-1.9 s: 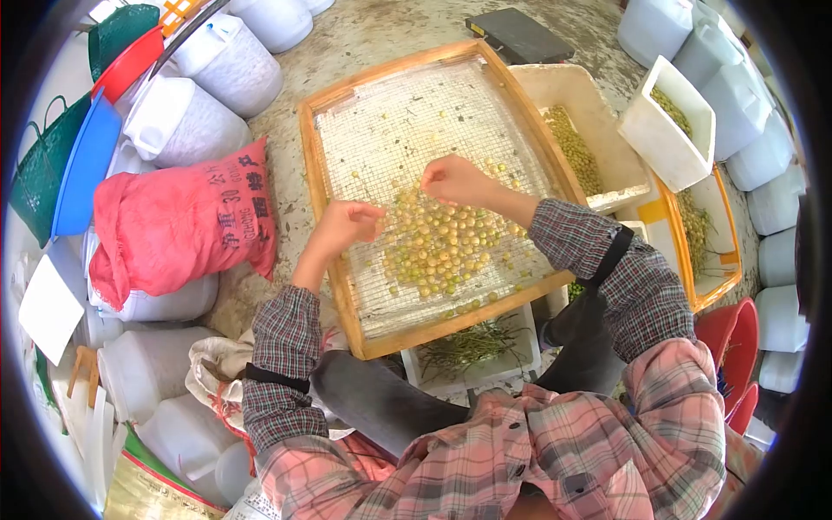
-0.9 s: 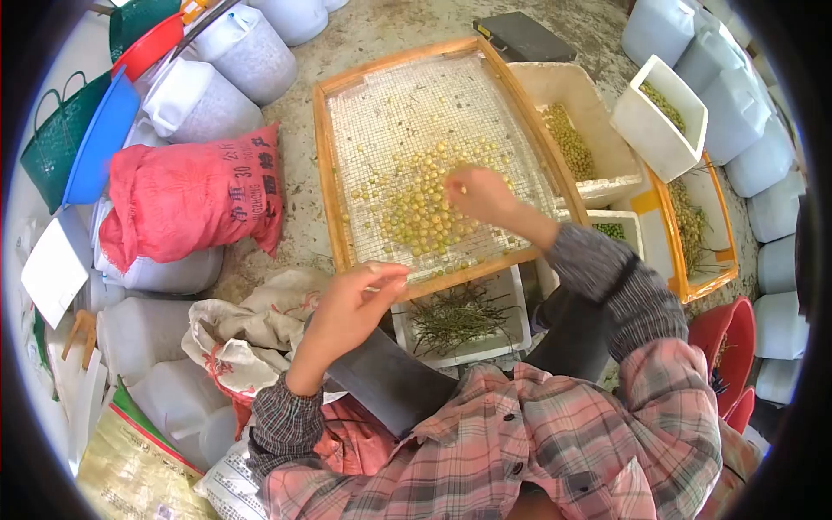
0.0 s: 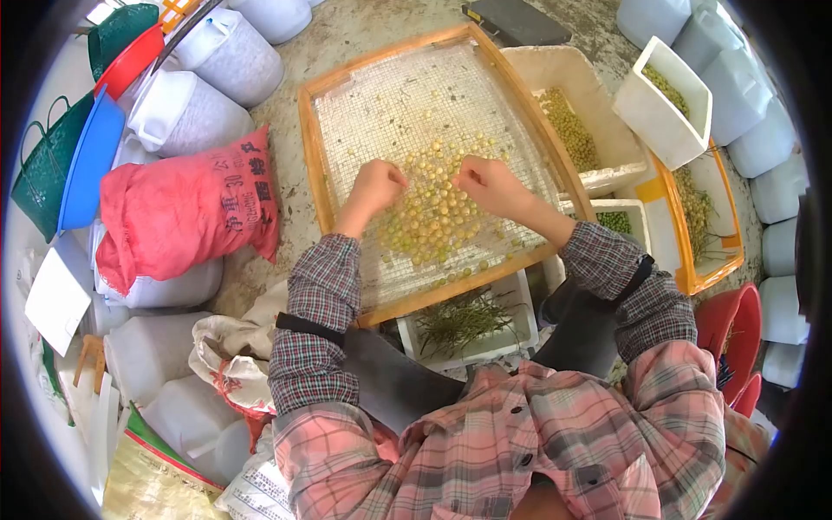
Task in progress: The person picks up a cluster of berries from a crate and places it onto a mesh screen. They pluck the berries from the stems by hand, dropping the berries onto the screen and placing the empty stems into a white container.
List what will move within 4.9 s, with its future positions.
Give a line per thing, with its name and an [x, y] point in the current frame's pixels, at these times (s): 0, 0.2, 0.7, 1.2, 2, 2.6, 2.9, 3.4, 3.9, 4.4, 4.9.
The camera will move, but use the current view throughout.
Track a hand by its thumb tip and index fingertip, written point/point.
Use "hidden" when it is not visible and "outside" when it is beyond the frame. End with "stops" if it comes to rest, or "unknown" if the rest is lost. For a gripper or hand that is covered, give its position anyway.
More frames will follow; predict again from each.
bunch of yellow-green berry clusters: hidden hidden hidden hidden hidden [695, 193] [682, 185] [671, 189] [706, 191] [761, 204] [745, 141]
left hand: [403, 190]/[402, 186] [390, 189]/[391, 187] [378, 244]/[379, 244] [396, 250]/[391, 247] [415, 254]/[409, 256] [498, 336]/[489, 328] [514, 317]/[502, 314] [519, 317]/[506, 319] [504, 346]/[493, 344] [439, 342]/[430, 344] [422, 291]/[418, 272]
right hand: [456, 182]/[470, 188] [460, 285]/[468, 281] [455, 267]/[460, 265] [456, 270]/[455, 264] [542, 260]/[538, 259] [690, 218]/[696, 212] [665, 163]/[685, 153] [669, 166]/[671, 167] [728, 216]/[727, 214] [782, 229]/[781, 225] [772, 142]/[777, 134]

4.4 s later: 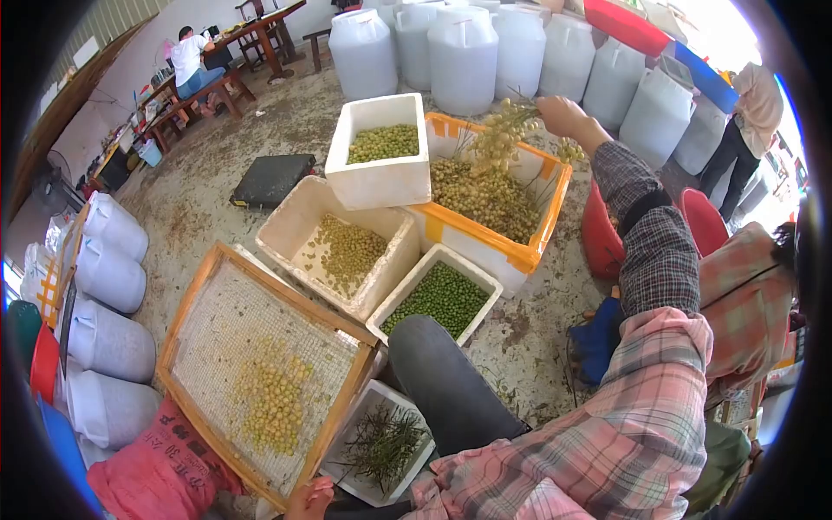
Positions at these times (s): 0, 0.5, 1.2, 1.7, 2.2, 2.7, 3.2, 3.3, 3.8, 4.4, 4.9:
bunch of yellow-green berry clusters: [501, 134] [287, 222] [228, 411] stops
berry sprig with thick stem: hidden hidden [253, 385] [259, 431] [264, 435] [266, 426] [262, 433] [261, 433] [272, 441] [267, 438] [265, 429]
left hand: [320, 495]/[324, 497] [251, 480]/[251, 469] [252, 400]/[240, 378] [243, 425]/[257, 415] [250, 435]/[256, 427] [250, 428]/[258, 422] [241, 437]/[256, 428] [243, 434]/[257, 430] [245, 430]/[258, 433] [240, 430]/[252, 428] [234, 443]/[250, 429]
right hand: [547, 115]/[545, 113] [356, 137]/[360, 115] [217, 364]/[247, 364] [234, 410]/[249, 415] [255, 426]/[262, 428] [260, 428]/[265, 429] [249, 417]/[254, 418] [249, 424]/[255, 425] [265, 451]/[265, 451] [263, 426]/[270, 430] [263, 403]/[267, 410]

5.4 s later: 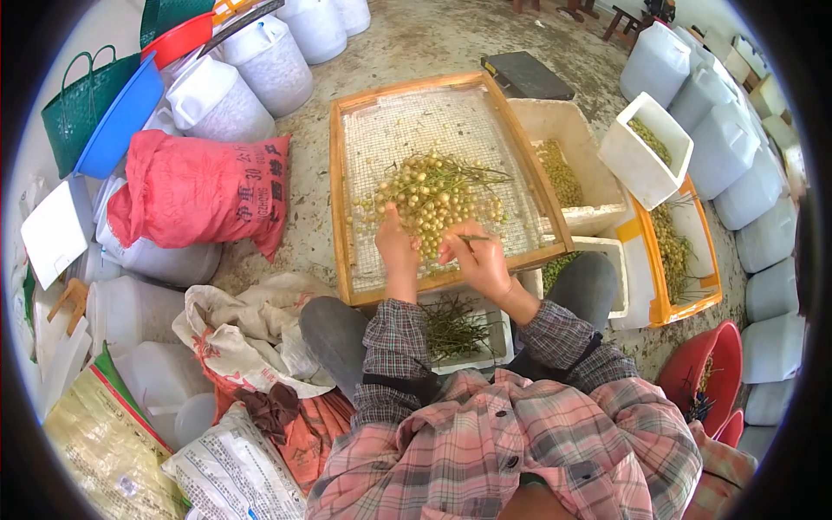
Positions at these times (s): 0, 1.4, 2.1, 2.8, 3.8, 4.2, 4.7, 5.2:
berry sprig with thick stem: [439, 238] [468, 233] [482, 242] [445, 324] hidden hidden hidden hidden
left hand: [388, 204]/[404, 219] [410, 226]/[432, 236] [439, 249]/[439, 265] [388, 223]/[414, 220] [416, 222]/[433, 225] [416, 217]/[433, 224] [411, 201]/[432, 211] [419, 206]/[430, 204]
right hand: [449, 240]/[446, 243] [513, 219]/[507, 226] [509, 234]/[504, 241] [464, 322]/[463, 328] [442, 237]/[439, 232] [444, 227]/[448, 224] [438, 198]/[441, 202] [442, 204]/[439, 206]

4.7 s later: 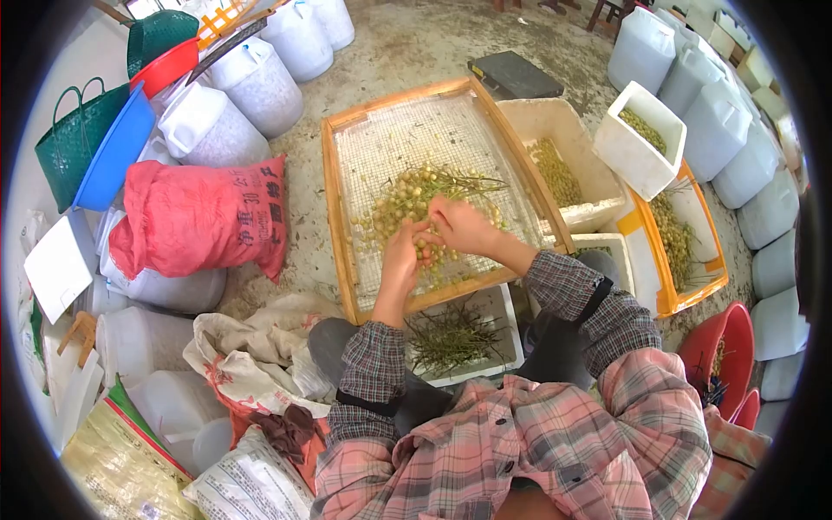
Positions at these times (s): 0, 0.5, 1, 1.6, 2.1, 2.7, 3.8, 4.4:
berry sprig: hidden hidden hidden hidden hidden hidden [423, 183] [423, 214]
left hand: [408, 218]/[430, 225] [417, 222]/[427, 219] [417, 220]/[431, 233] [395, 214]/[424, 224] [406, 222]/[426, 242] [427, 205]/[424, 205] [407, 166]/[419, 172] [398, 183]/[415, 199]
right hand: [435, 213]/[438, 216] [438, 218]/[436, 220] [426, 227]/[428, 230] [430, 247]/[423, 247] [424, 254]/[430, 256] [466, 293]/[468, 295] [430, 187]/[437, 194] [428, 208]/[430, 223]

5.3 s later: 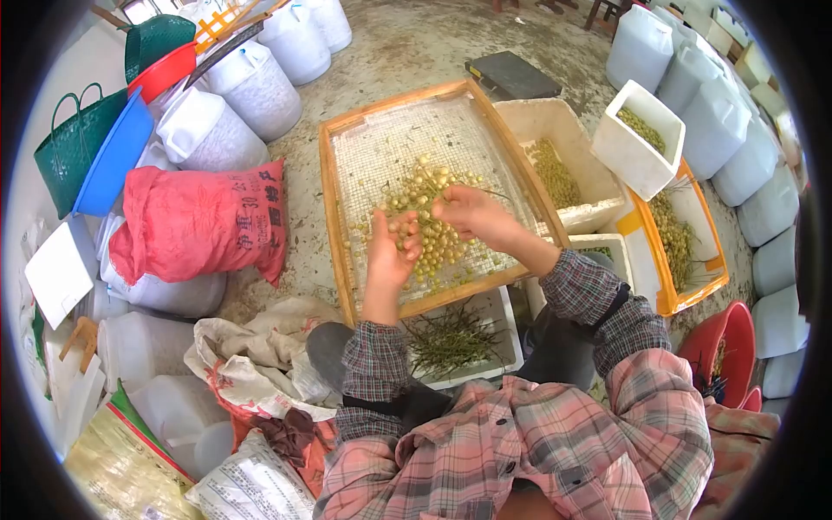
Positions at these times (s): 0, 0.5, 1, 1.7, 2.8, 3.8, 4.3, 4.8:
berry sprig: [421, 212] [428, 235] [427, 238] [453, 215] [452, 328] hidden hidden hidden
berry sprig: hidden hidden hidden hidden hidden [431, 192] [433, 195] [432, 210]
left hand: [376, 210]/[411, 217] [419, 225]/[435, 247] [430, 224]/[441, 257] [448, 221]/[434, 195] [375, 232]/[387, 234] [364, 186]/[369, 183] [423, 192]/[432, 198] [434, 205]/[438, 205]
right hand: [438, 211]/[440, 215] [432, 239]/[440, 236] [437, 243]/[436, 239] [474, 222]/[485, 232] [481, 348]/[488, 341] [454, 174]/[453, 174] [444, 183]/[446, 186] [447, 197]/[446, 206]

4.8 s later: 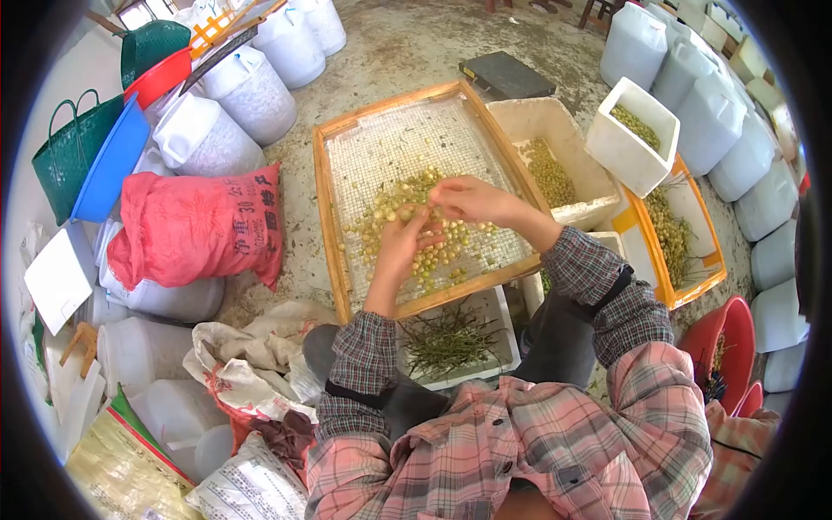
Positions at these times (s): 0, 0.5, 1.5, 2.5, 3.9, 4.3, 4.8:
berry sprig: [424, 212] [419, 219] [428, 209] [425, 200] [441, 202] [448, 202] [426, 210]
left hand: [425, 206]/[430, 207] [401, 204]/[414, 224] [424, 206]/[433, 208] [388, 185]/[360, 178] [399, 213]/[408, 209] [422, 185]/[434, 193] [392, 183]/[403, 201]
right hand: [438, 199]/[437, 208] [426, 213]/[430, 224] [431, 191]/[436, 202] [446, 196]/[452, 208] [472, 207]/[480, 211] [473, 190]/[482, 202] [440, 208]/[448, 221]

